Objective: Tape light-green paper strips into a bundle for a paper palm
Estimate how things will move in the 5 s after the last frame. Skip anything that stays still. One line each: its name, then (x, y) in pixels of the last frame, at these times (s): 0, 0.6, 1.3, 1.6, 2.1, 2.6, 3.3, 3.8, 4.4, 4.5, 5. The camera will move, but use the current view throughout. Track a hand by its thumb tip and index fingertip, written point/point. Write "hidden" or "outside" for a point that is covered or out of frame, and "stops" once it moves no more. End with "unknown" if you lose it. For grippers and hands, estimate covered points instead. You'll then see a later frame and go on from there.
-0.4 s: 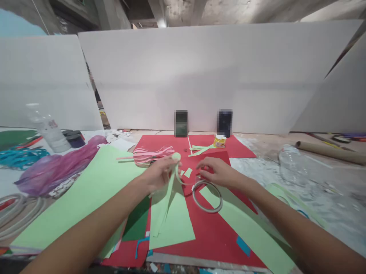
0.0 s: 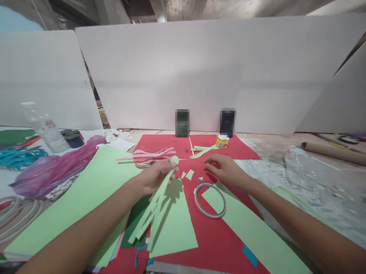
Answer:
light-green paper strip bundle on a round paper base: (170, 171) (177, 186) (178, 184) (187, 179) (190, 175) (191, 176) (193, 177) (193, 177) (190, 177) (189, 177) (190, 183)
light-green paper strip: hidden (196, 153) (215, 130) (213, 194) (208, 210) (207, 209) (207, 212) (212, 212) (207, 215) (204, 228) (198, 237)
left hand: (176, 164)/(174, 167) (189, 181)/(184, 185) (189, 178)/(183, 182) (193, 174)/(192, 180) (196, 176)/(194, 182) (196, 179)/(198, 186) (195, 182)/(200, 184) (196, 181)/(201, 185) (196, 179)/(192, 188) (196, 181)/(190, 190) (194, 186)/(192, 191)
right hand: (208, 163)/(205, 164) (196, 150)/(196, 150) (212, 114)/(214, 115) (202, 175)/(202, 178) (198, 186)/(195, 190) (197, 181)/(197, 186) (196, 180)/(200, 189) (196, 179)/(200, 184) (194, 185)/(197, 186) (195, 185)/(196, 184) (196, 185)/(199, 192)

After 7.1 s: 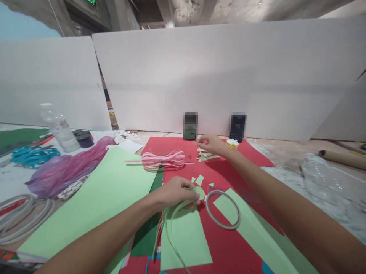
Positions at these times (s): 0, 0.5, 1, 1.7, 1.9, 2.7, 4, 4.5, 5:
light-green paper strip bundle on a round paper base: (197, 195) (197, 177) (202, 182) (205, 185) (206, 185) (206, 187) (207, 185) (209, 190) (210, 191)
light-green paper strip: (206, 152) (227, 198) (199, 213) (200, 234) (200, 236) (197, 227) (220, 244) (216, 247) (214, 248)
left hand: (204, 197)/(200, 203) (204, 176)/(202, 181) (210, 184)/(207, 191) (213, 187)/(211, 194) (214, 188)/(212, 197) (215, 191)/(208, 202) (213, 188)/(209, 196) (212, 194)/(214, 195) (213, 194)/(214, 198)
right hand: (199, 143)/(199, 145) (217, 181)/(219, 189) (211, 186)/(219, 200) (212, 187)/(217, 202) (212, 188)/(214, 201) (211, 191)/(216, 205) (221, 197)/(215, 189) (213, 196)/(217, 199) (215, 196)/(216, 198)

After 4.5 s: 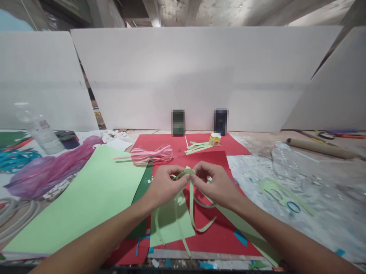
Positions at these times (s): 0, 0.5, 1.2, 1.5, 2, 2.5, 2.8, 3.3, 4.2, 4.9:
light-green paper strip bundle on a round paper base: (188, 174) (189, 175) (199, 159) (197, 154) (189, 162) (199, 165) (195, 174) (186, 179) (184, 178) (181, 172)
light-green paper strip: (193, 217) (192, 219) (194, 194) hidden hidden hidden hidden hidden hidden hidden
left hand: (190, 176)/(193, 178) (192, 177)/(193, 181) (163, 149)/(162, 144) (207, 198)/(212, 194) (194, 169)/(187, 180) (207, 202)/(204, 209) (153, 141)/(168, 142) (191, 181)/(191, 182) (188, 181)/(181, 185) (186, 174)/(176, 179)
right hand: (192, 178)/(194, 180) (194, 178)/(194, 180) (206, 163)/(213, 168) (202, 161)/(209, 168) (192, 169)/(192, 174) (203, 171)/(206, 174) (203, 178)/(208, 181) (191, 183)/(194, 190) (203, 143)/(201, 141) (192, 140)/(193, 142)

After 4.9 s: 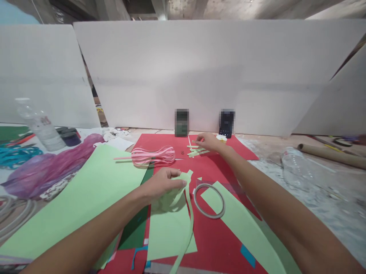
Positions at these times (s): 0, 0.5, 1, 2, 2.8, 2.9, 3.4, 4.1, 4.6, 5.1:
light-green paper strip bundle on a round paper base: (184, 180) (183, 176) (184, 182) (186, 184) (185, 185) (185, 186) (184, 189) (180, 179) (174, 170) (172, 167)
light-green paper strip: (201, 144) (213, 197) (210, 204) (210, 205) (209, 206) (209, 206) (203, 185) (198, 181) (193, 179) (192, 178)
light-green paper strip: hidden hidden hidden hidden hidden hidden hidden hidden (193, 152) (206, 140)
left hand: (189, 183)/(178, 187) (188, 179)/(183, 186) (192, 185)/(190, 191) (194, 187)/(192, 196) (191, 189)/(193, 193) (190, 190)/(193, 193) (189, 193)/(190, 197) (185, 185)/(182, 188) (180, 173)/(180, 177) (178, 170)/(176, 175)
right hand: (196, 142)/(197, 144) (196, 180)/(198, 185) (193, 184)/(196, 190) (194, 186)/(199, 191) (194, 187)/(196, 192) (194, 188)/(194, 192) (194, 192)/(194, 197) (197, 145)/(196, 144) (194, 152)/(192, 152) (198, 130)/(198, 132)

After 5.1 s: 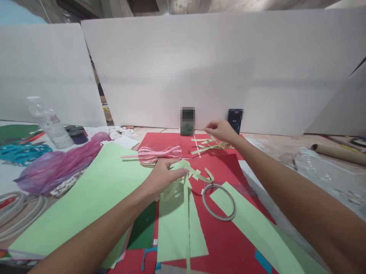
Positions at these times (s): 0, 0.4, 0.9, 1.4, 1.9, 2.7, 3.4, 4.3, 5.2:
light-green paper strip bundle on a round paper base: (182, 166) (182, 166) (183, 166) (195, 175) (195, 176) (196, 176) (196, 176) (196, 180) (211, 160)
light-green paper strip: (216, 139) (226, 180) (245, 224) (229, 225) (227, 230) (227, 239) (217, 246) (205, 251) hidden
left hand: (189, 169)/(187, 174) (188, 172)/(183, 179) (188, 170)/(182, 179) (200, 181)/(191, 191) (201, 181)/(191, 192) (200, 181)/(191, 192) (200, 179)/(190, 191) (200, 185)/(200, 184) (216, 147)/(217, 125)
right hand: (207, 129)/(206, 131) (209, 165)/(208, 165) (222, 196)/(223, 198) (203, 180)/(207, 185) (202, 179)/(207, 183) (202, 179)/(206, 185) (201, 183)/(205, 181) (206, 187)/(208, 191) (215, 152)/(219, 161)

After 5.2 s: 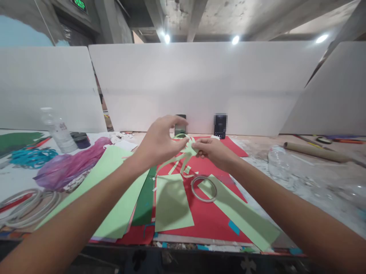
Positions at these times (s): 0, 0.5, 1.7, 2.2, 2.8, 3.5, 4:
light-green paper strip bundle on a round paper base: (188, 149) (192, 146) (163, 139) (172, 143) (176, 147) (181, 150) (183, 151)
light-green paper strip: hidden hidden (197, 144) (193, 177) (184, 181) (175, 182) (177, 181)
left hand: (188, 139)/(189, 127) (194, 152)/(191, 155) (160, 139)/(158, 140) (173, 146)/(172, 148) (178, 149)/(177, 157) (182, 153)/(182, 158) (181, 151)/(182, 161)
right hand: (192, 145)/(196, 152) (198, 142)/(200, 149) (190, 144)/(191, 146) (182, 160)/(184, 162) (178, 163)/(180, 169) (180, 158)/(180, 162) (181, 157)/(183, 163)

